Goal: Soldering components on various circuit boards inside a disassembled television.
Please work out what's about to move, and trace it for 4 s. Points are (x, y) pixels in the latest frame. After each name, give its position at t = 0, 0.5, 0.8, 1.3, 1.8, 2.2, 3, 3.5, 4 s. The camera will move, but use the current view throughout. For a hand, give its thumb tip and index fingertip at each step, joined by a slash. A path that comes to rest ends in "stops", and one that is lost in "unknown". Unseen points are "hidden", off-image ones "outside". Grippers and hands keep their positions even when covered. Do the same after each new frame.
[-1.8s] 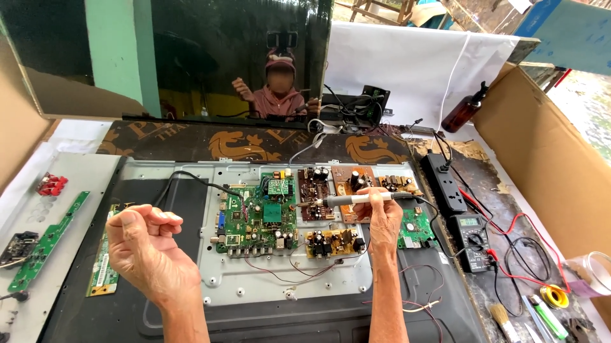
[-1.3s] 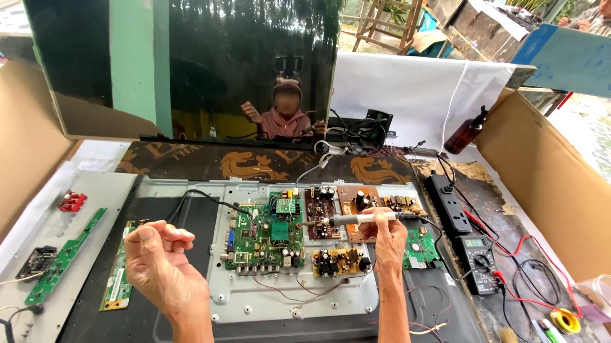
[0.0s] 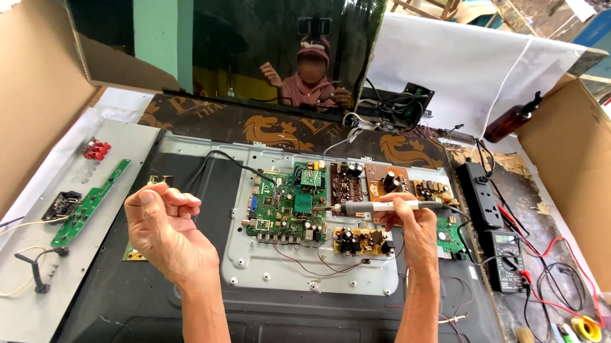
white and gray soldering iron: (373, 207) (363, 212) (371, 210) (377, 205) (388, 198) (402, 182) (407, 173) stops
left hand: (145, 192)/(163, 194) (146, 193)/(163, 194) (149, 193)/(166, 195) (154, 189)/(170, 191) (162, 187)/(180, 183) (181, 185)/(187, 171) (179, 186)/(188, 176) (176, 187)/(185, 177) (183, 187)/(193, 177)
right hand: (394, 199)/(379, 205) (382, 202)/(367, 212) (391, 198)/(376, 207) (397, 196)/(381, 203) (412, 194)/(395, 195) (420, 193)/(411, 186) (426, 193)/(413, 181) (426, 193)/(413, 178) (425, 194)/(411, 175)

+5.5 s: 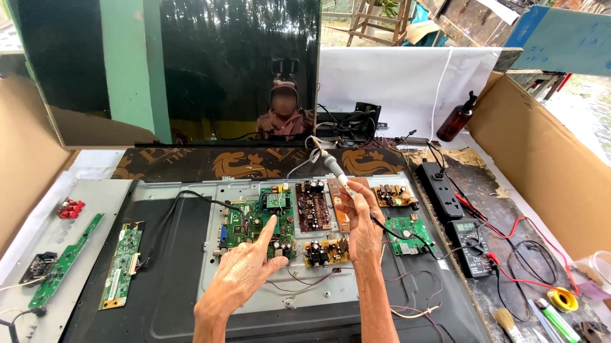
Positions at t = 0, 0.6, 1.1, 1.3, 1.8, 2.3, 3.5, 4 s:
white and gray soldering iron: (342, 177) (342, 177) (342, 177) (340, 177) (337, 178) (337, 202) (320, 225) (309, 225)
left hand: (284, 258)/(272, 214) (288, 258)/(274, 217) (288, 259)/(275, 218) (287, 259)/(273, 218) (285, 261)/(270, 219) (243, 231)/(234, 208) (215, 248)/(225, 240) (209, 254)/(218, 249)
right hand: (359, 195)/(348, 185) (357, 195)/(347, 185) (358, 195)/(349, 185) (355, 196)/(346, 186) (353, 197)/(343, 187) (365, 197)/(352, 206) (340, 204)/(331, 217) (331, 204)/(322, 217)

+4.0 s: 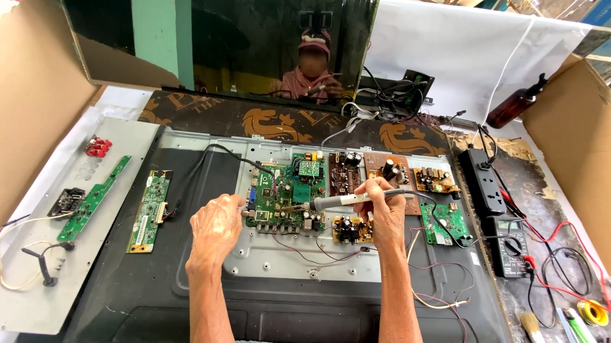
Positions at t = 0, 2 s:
white and gray soldering iron: (344, 200) (372, 187)
left hand: (234, 213)/(243, 209) (223, 234)/(226, 225)
right hand: (371, 181)/(358, 193) (407, 175)/(388, 186)

